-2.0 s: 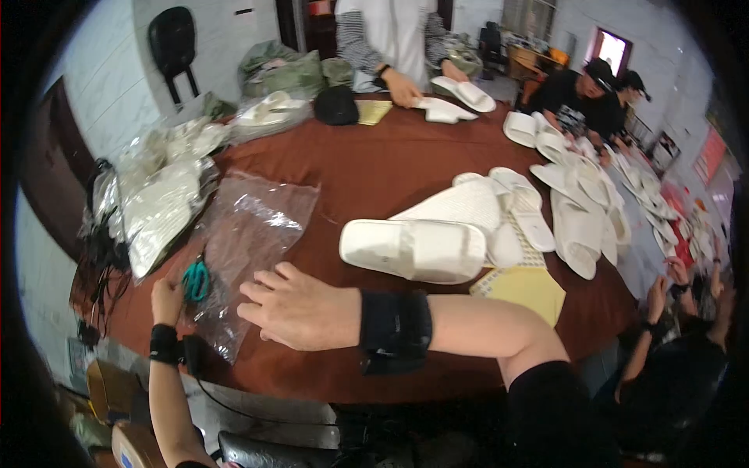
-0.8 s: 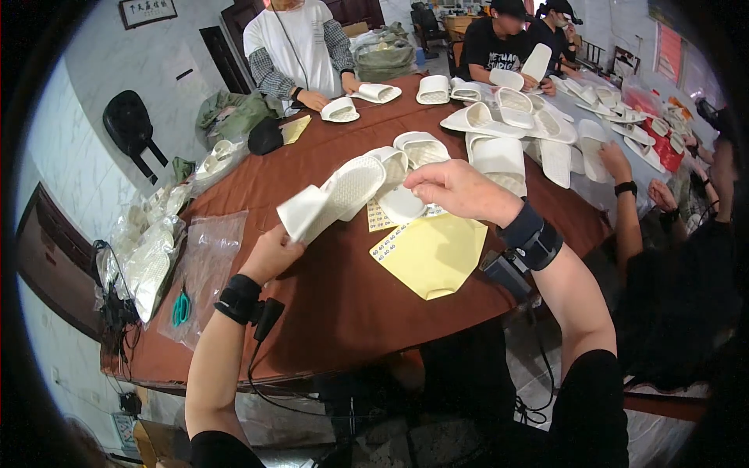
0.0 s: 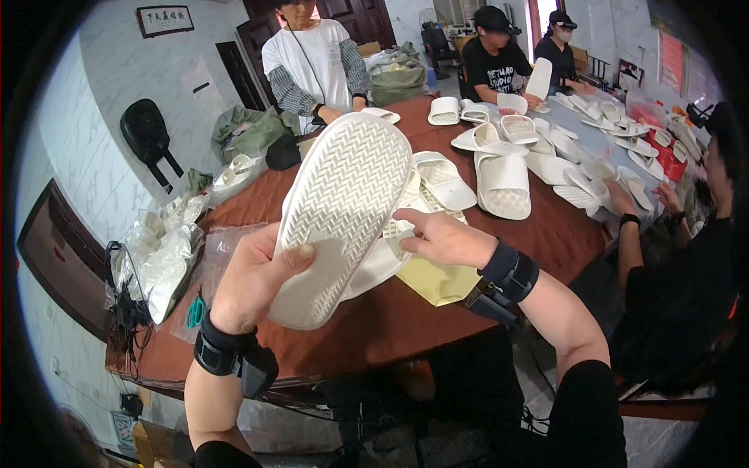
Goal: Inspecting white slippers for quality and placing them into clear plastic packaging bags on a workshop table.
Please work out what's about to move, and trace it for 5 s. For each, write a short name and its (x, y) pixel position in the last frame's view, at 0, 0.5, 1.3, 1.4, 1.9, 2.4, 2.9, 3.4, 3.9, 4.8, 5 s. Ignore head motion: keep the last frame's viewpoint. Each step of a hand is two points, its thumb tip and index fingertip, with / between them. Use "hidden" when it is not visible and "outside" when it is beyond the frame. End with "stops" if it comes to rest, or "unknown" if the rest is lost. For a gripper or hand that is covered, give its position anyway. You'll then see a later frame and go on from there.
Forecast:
white slipper labelled 38: (341, 219) (348, 255) (394, 297) (395, 295) (392, 302) (376, 288) (365, 294) (361, 291) (356, 285) stops
white slipper labelled 42: (382, 260) (386, 263) (350, 279) (350, 279) (352, 276) (323, 298) (317, 299) (316, 297) (311, 297) stops
left hand: (310, 247)/(320, 232) (324, 282)/(333, 272) (382, 335)/(381, 309) (382, 340)/(379, 313) (331, 306)/(333, 290) (317, 336)/(313, 315) (331, 350)/(322, 333) (340, 348)/(337, 330) (353, 343)/(347, 323) (367, 336)/(370, 316) (367, 335)/(370, 315)
right hand: (409, 243)/(401, 217) (397, 236)/(387, 219) (432, 267)/(417, 247) (435, 268)/(417, 243) (437, 256)/(420, 249) (398, 225)/(385, 221) (353, 235)/(350, 228) (377, 261)/(358, 239) (375, 240)/(358, 227) (383, 278)/(371, 273) (382, 278)/(369, 271)

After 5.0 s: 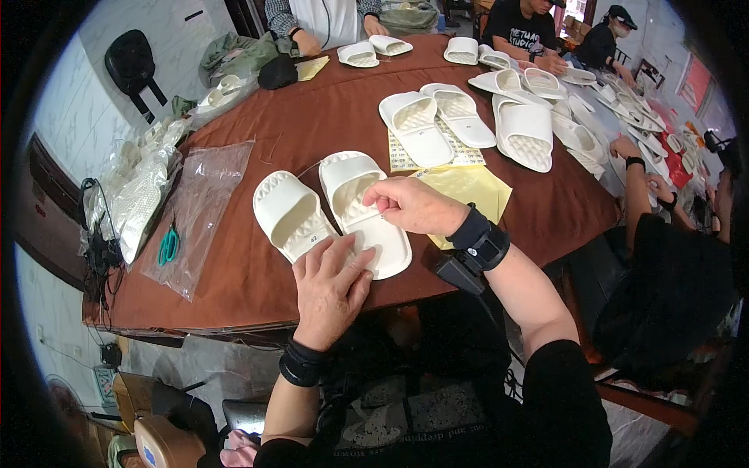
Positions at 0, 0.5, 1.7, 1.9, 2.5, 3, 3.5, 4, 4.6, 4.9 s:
right hand: (385, 210)/(371, 200) (385, 210)/(370, 199) (386, 209)/(378, 201) (387, 214)/(378, 207) (365, 226)/(353, 216) (366, 225)/(357, 218) (366, 227)/(358, 218) (366, 217)/(357, 210) (368, 233)/(356, 216) (366, 225)/(356, 210)

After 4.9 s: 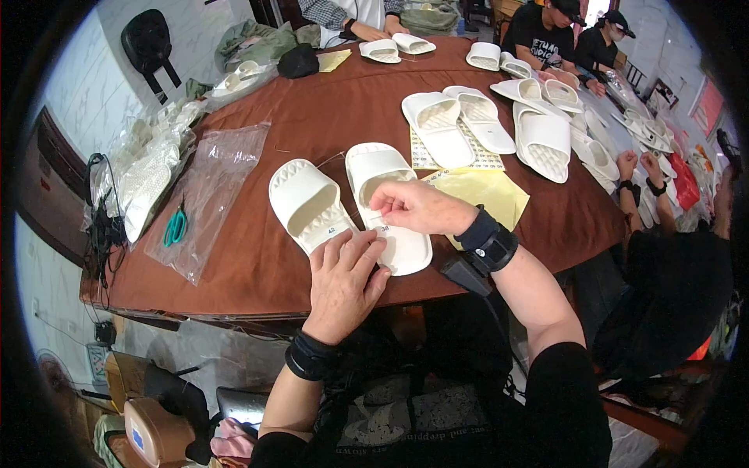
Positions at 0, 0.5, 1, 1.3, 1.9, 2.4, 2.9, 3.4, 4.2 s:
white slipper labelled 38: (386, 208) (386, 208) (386, 208) (386, 208) (386, 208) (386, 208) (386, 208) (386, 208) (390, 183)
white slipper labelled 42: (315, 216) (315, 216) (315, 216) (315, 216) (315, 216) (315, 216) (315, 216) (315, 216) (333, 217)
right hand: (384, 221)/(375, 205) (385, 222)/(375, 208) (382, 218)/(378, 205) (380, 220)/(378, 205) (382, 233)/(375, 208) (387, 217)/(378, 208) (389, 211)/(379, 209) (363, 215)/(346, 196) (346, 202)/(359, 198)

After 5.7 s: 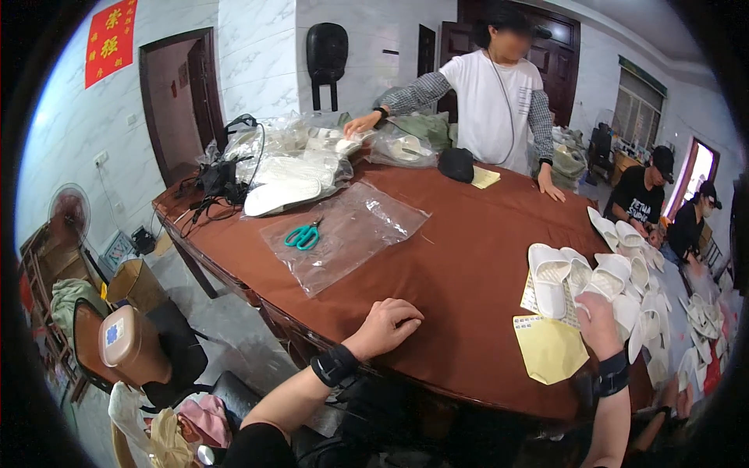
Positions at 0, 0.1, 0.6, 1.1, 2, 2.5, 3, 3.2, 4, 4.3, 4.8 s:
clear plastic bag: (295, 187) (295, 187) (295, 187) (295, 187) (295, 187) (298, 182) (314, 161) (339, 158) (468, 259) (478, 257) (466, 258)
left hand: (416, 321)/(419, 316) (407, 314)/(411, 308) (315, 214)/(311, 211) (269, 224)/(254, 214) (280, 219)/(269, 192) (275, 208)/(273, 209) (288, 153)/(286, 160) (309, 132)/(312, 137) (392, 251)/(389, 247) (378, 290)/(377, 259) (380, 270)/(382, 271)
right hand: (581, 312)/(579, 301) (577, 315)/(576, 305) (578, 306)/(576, 296) (565, 309)/(564, 296) (573, 307)/(570, 297) (573, 310)/(571, 301) (573, 309)/(569, 303) (571, 310)/(568, 301) (553, 312)/(551, 304) (557, 306)/(556, 294) (474, 331)/(476, 317)

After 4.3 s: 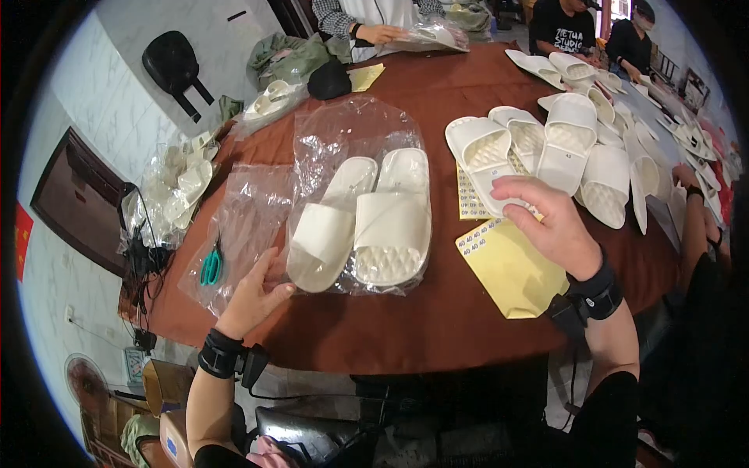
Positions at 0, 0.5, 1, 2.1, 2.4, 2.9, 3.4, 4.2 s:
teal-handled scissors: (212, 264) (212, 264) (212, 264) (212, 264) (212, 264) (220, 260) (137, 279) (216, 266)
clear plastic bag: (359, 199) (349, 204) (314, 136) (205, 117) (208, 125) (221, 187) (222, 203) (235, 239)
white slipper labelled 38: (331, 223) (329, 223) (310, 191) (313, 247) stops
white slipper labelled 43: (393, 219) (390, 219) (394, 168) (423, 191) stops
left hand: (289, 287)/(274, 251) (277, 267)/(282, 264) (210, 154)/(219, 175) (115, 186)/(135, 173) (217, 264)/(212, 263) (225, 268)/(217, 269) (143, 286)/(148, 299) (210, 272)/(204, 273)
right hand: (508, 210)/(498, 194) (408, 289)/(401, 271) (423, 98)/(425, 95) (239, 56)/(248, 56) (221, 176)/(229, 164) (234, 235)/(233, 222) (222, 263)/(220, 256) (254, 297)/(256, 289)

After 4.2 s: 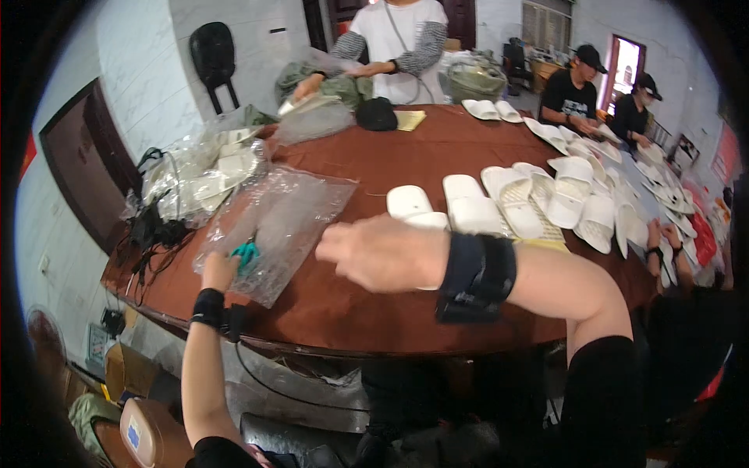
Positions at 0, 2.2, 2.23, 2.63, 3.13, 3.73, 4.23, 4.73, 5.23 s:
white slipper labelled 38: (415, 216) (501, 277) (501, 276) (488, 276) stops
white slipper labelled 43: (473, 211) (473, 211) (473, 211) (414, 281) (429, 272) stops
left hand: (236, 258)/(227, 258) (412, 295)/(414, 282) (404, 300)/(406, 286) (389, 335)/(389, 313) (442, 340)/(454, 318) (464, 340)/(472, 320) stops
right hand: (341, 265)/(342, 259) (520, 257)/(510, 230) (519, 258)/(509, 232) (507, 263)/(497, 237) (501, 284)/(491, 267) (483, 295)/(476, 278) stops

